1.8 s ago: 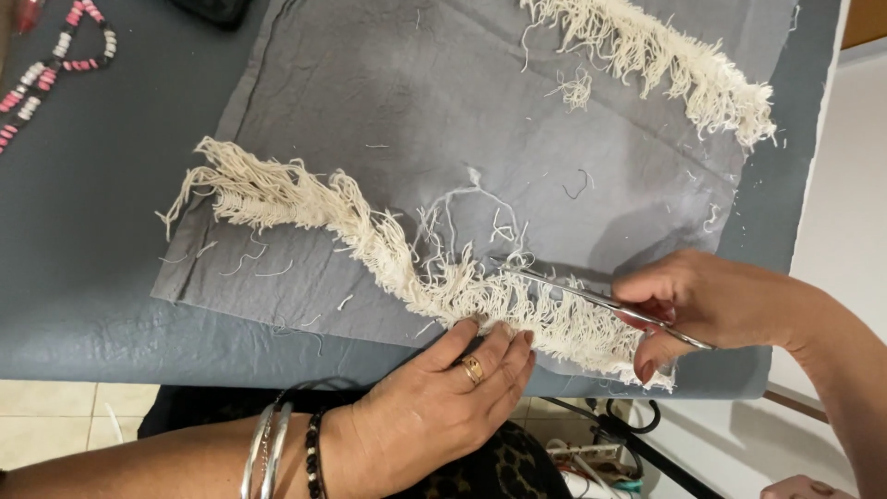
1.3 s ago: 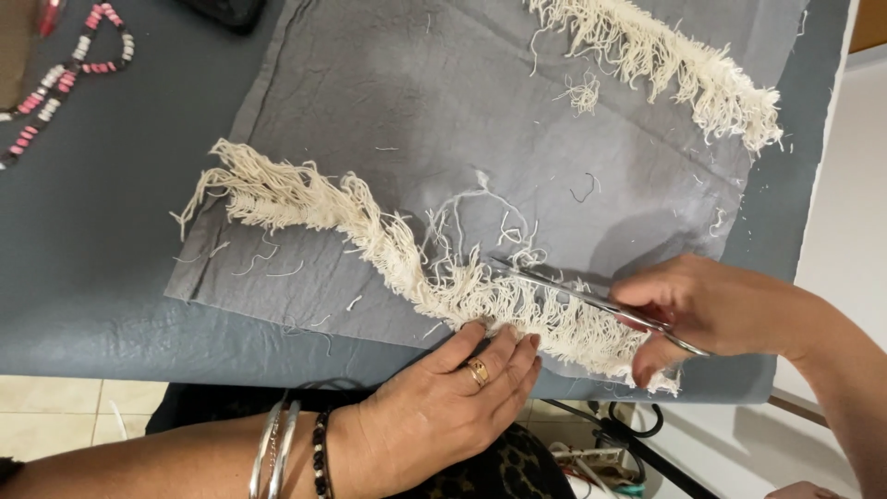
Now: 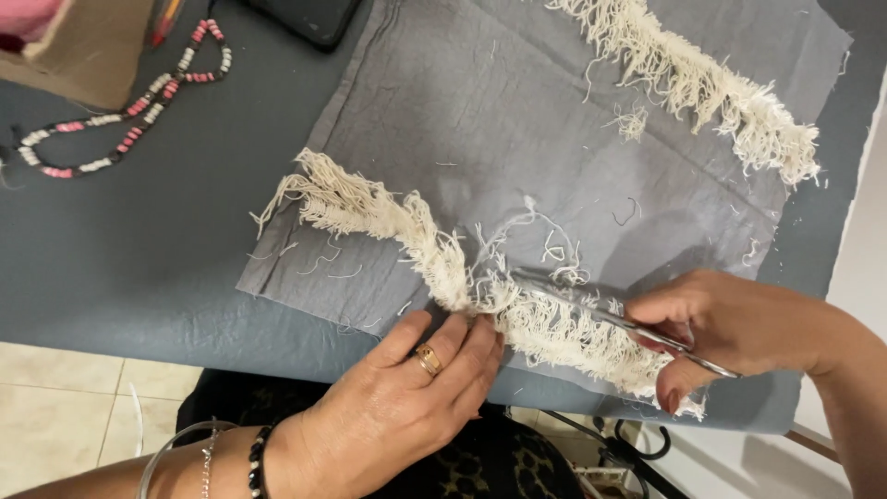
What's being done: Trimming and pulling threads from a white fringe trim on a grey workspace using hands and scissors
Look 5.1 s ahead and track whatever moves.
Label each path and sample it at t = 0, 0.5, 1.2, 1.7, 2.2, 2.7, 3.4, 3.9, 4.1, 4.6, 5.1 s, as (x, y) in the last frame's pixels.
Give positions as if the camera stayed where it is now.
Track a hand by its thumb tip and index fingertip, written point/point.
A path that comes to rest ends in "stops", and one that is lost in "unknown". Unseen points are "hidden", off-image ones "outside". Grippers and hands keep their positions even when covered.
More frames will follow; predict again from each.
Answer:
silver scissors: (610, 319) (563, 298) (670, 148) (677, 152) stops
white fringe trim strip: (464, 291) (462, 281) (487, 310) (486, 301) (487, 301) (526, 314) (575, 312) (605, 328) (602, 291) (600, 287) (601, 277)
tangle of white thread clippings: (535, 231) (535, 231) (535, 231) (535, 239) (799, 304) hidden hidden hidden hidden hidden hidden
long white loose thread: hidden hidden hidden hidden hidden hidden hidden (543, 242) (577, 209) (556, 263) (540, 308)
left hand: (479, 385)/(500, 339) (478, 387)/(470, 307) (445, 376)/(492, 351) (492, 401)/(515, 350) (451, 377)/(488, 342) (472, 285)/(476, 285) (507, 257)/(497, 252) (535, 218)/(512, 228) (570, 172)/(559, 166) (576, 279)/(572, 245) (578, 253)/(577, 243)
right hand: (642, 402)/(685, 347) (599, 386)/(614, 337) (669, 222)/(670, 182) (544, 229)/(527, 214) (766, 312)/(789, 311) (707, 446)/(729, 434) (699, 386)/(704, 377) (740, 402)/(734, 380) (743, 343)/(723, 339) (753, 355)/(746, 338) (778, 304)/(794, 291)

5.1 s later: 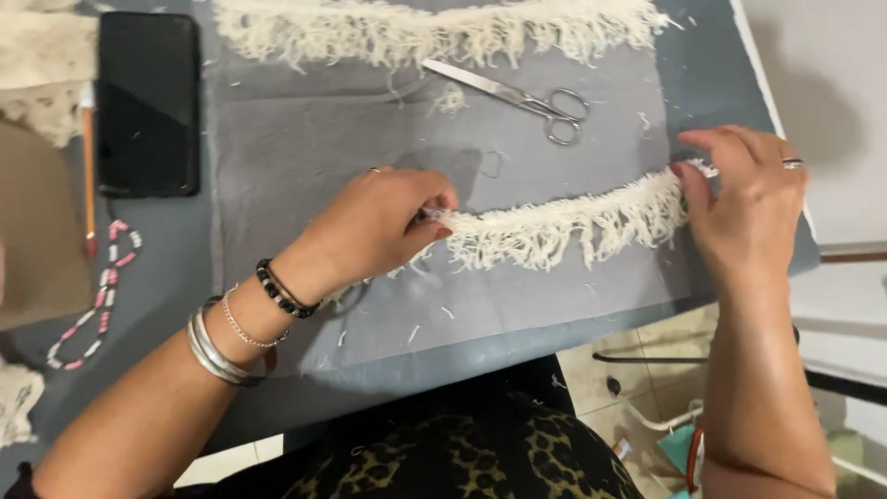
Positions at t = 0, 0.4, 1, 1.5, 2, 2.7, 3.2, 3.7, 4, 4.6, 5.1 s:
white fringe trim strip: (492, 233) (468, 240) (483, 240) (475, 242) (470, 244) (462, 254) (463, 246) (458, 238) (451, 238) (466, 242) (463, 248)
long white loose thread: (446, 284) (458, 314) stops
left hand: (449, 228)/(444, 220) (391, 268)/(375, 242) (338, 250)/(345, 292) (402, 247)/(400, 235) (397, 237)/(396, 233) (440, 293)/(430, 260) (437, 231)/(437, 240) (435, 222)/(437, 234) (434, 223)/(439, 234) (429, 224)/(432, 231) (431, 230)/(438, 235)
right hand: (675, 164)/(673, 147) (460, 201)/(445, 199) (461, 243)/(446, 215) (438, 231)/(434, 220) (483, 318)/(466, 307) (459, 242)/(457, 240) (458, 234)/(450, 222) (446, 284)/(446, 275) (429, 282)/(427, 257) (443, 356)/(448, 306) (476, 319)/(464, 276)

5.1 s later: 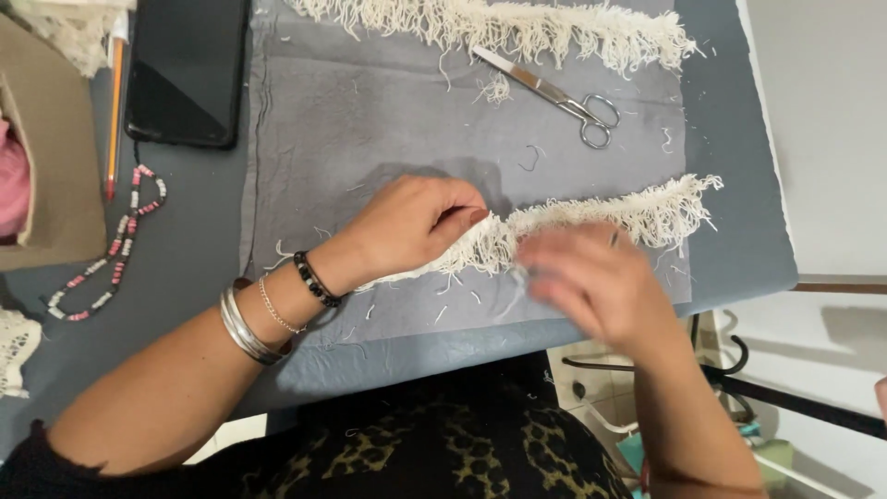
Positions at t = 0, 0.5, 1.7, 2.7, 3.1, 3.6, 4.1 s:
silver scissors: (552, 94) (552, 94) (552, 94) (551, 96) (549, 105) (638, 236) (559, 303)
long white loose thread: (516, 288) (516, 288) (516, 288) (511, 281) (509, 277) (489, 313) (490, 332)
left hand: (475, 214)/(478, 221) (462, 264)/(471, 253) (476, 211)/(469, 222) (460, 287)/(473, 300) (488, 285)/(476, 290) (455, 306)/(466, 298) (459, 325)/(460, 330)
right hand: (521, 304)/(510, 262) (510, 224)/(507, 223) (507, 333)/(509, 319) (598, 143)/(581, 111) (607, 133)/(586, 106) (663, 284)/(638, 281) (618, 374)/(629, 335)

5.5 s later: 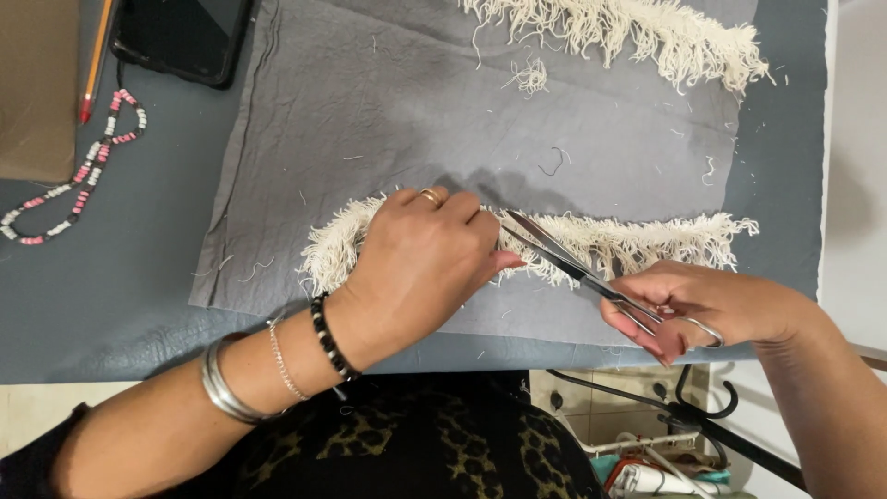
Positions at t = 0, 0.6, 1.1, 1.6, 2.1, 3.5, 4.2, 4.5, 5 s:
silver scissors: (596, 283) (599, 282) (591, 253) (612, 264) (659, 260) (654, 135) (654, 135) (656, 136) (723, 124)
white fringe trim strip: (510, 243) (516, 237) (514, 241) (508, 239) (511, 240) (499, 240) (521, 241) (493, 237) (493, 237)
left hand: (516, 265)/(468, 246) (487, 228)/(463, 244) (487, 236)/(464, 249) (490, 256)/(465, 266) (478, 306)/(480, 304) (466, 206)/(513, 221) (469, 212)/(526, 227) (467, 323)/(530, 300) (515, 328)/(486, 322)
right hand: (663, 348)/(648, 341) (645, 345)/(647, 341) (609, 300)/(650, 258) (622, 334)/(661, 279) (680, 329)/(694, 291) (480, 438)/(488, 389) (569, 414)/(546, 394) (700, 201)/(692, 167) (734, 197)/(751, 148)

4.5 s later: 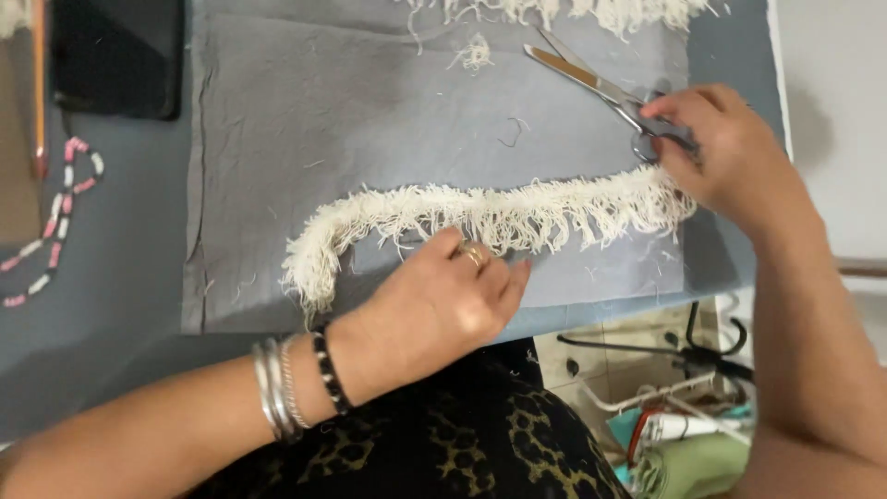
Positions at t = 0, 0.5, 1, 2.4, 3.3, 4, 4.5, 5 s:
silver scissors: (610, 93) (672, 68) (613, 297) (585, 99) stops
white fringe trim strip: (471, 215) (471, 215) (471, 215) (475, 213) (483, 229) (490, 212) stops
left hand: (457, 308)/(512, 275) (498, 304)/(471, 303) (472, 288)/(474, 301) (398, 226)/(369, 191) (314, 290)/(307, 285) (282, 249)/(274, 228) (281, 231)/(284, 220) (285, 216)/(277, 197)
right hand: (660, 148)/(646, 117) (693, 138)/(701, 87) (657, 349)/(666, 326) (553, 157)/(540, 134) (411, 211)/(406, 213) (309, 231)/(306, 214) (312, 219)/(310, 209) (304, 210)/(303, 202)

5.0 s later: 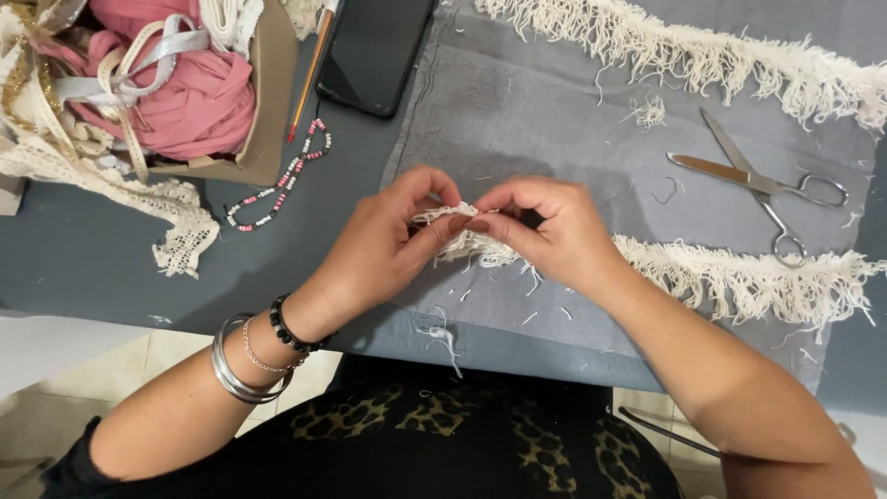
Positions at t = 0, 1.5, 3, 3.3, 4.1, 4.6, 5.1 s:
white fringe trim strip: (631, 263) (651, 265) (643, 276) (660, 262) (558, 236) (546, 229) (559, 230)
left hand: (465, 220)/(461, 202) (489, 264)/(479, 162) (478, 260)/(478, 252) (432, 217)/(418, 213) (492, 210)/(473, 219) (488, 212)/(498, 211) (472, 210)/(499, 217)
right hand: (478, 219)/(476, 212) (500, 215)/(494, 212) (525, 248)/(521, 249) (500, 221)/(499, 201) (511, 305)/(501, 295) (493, 302)/(515, 259) (459, 324)/(477, 254)

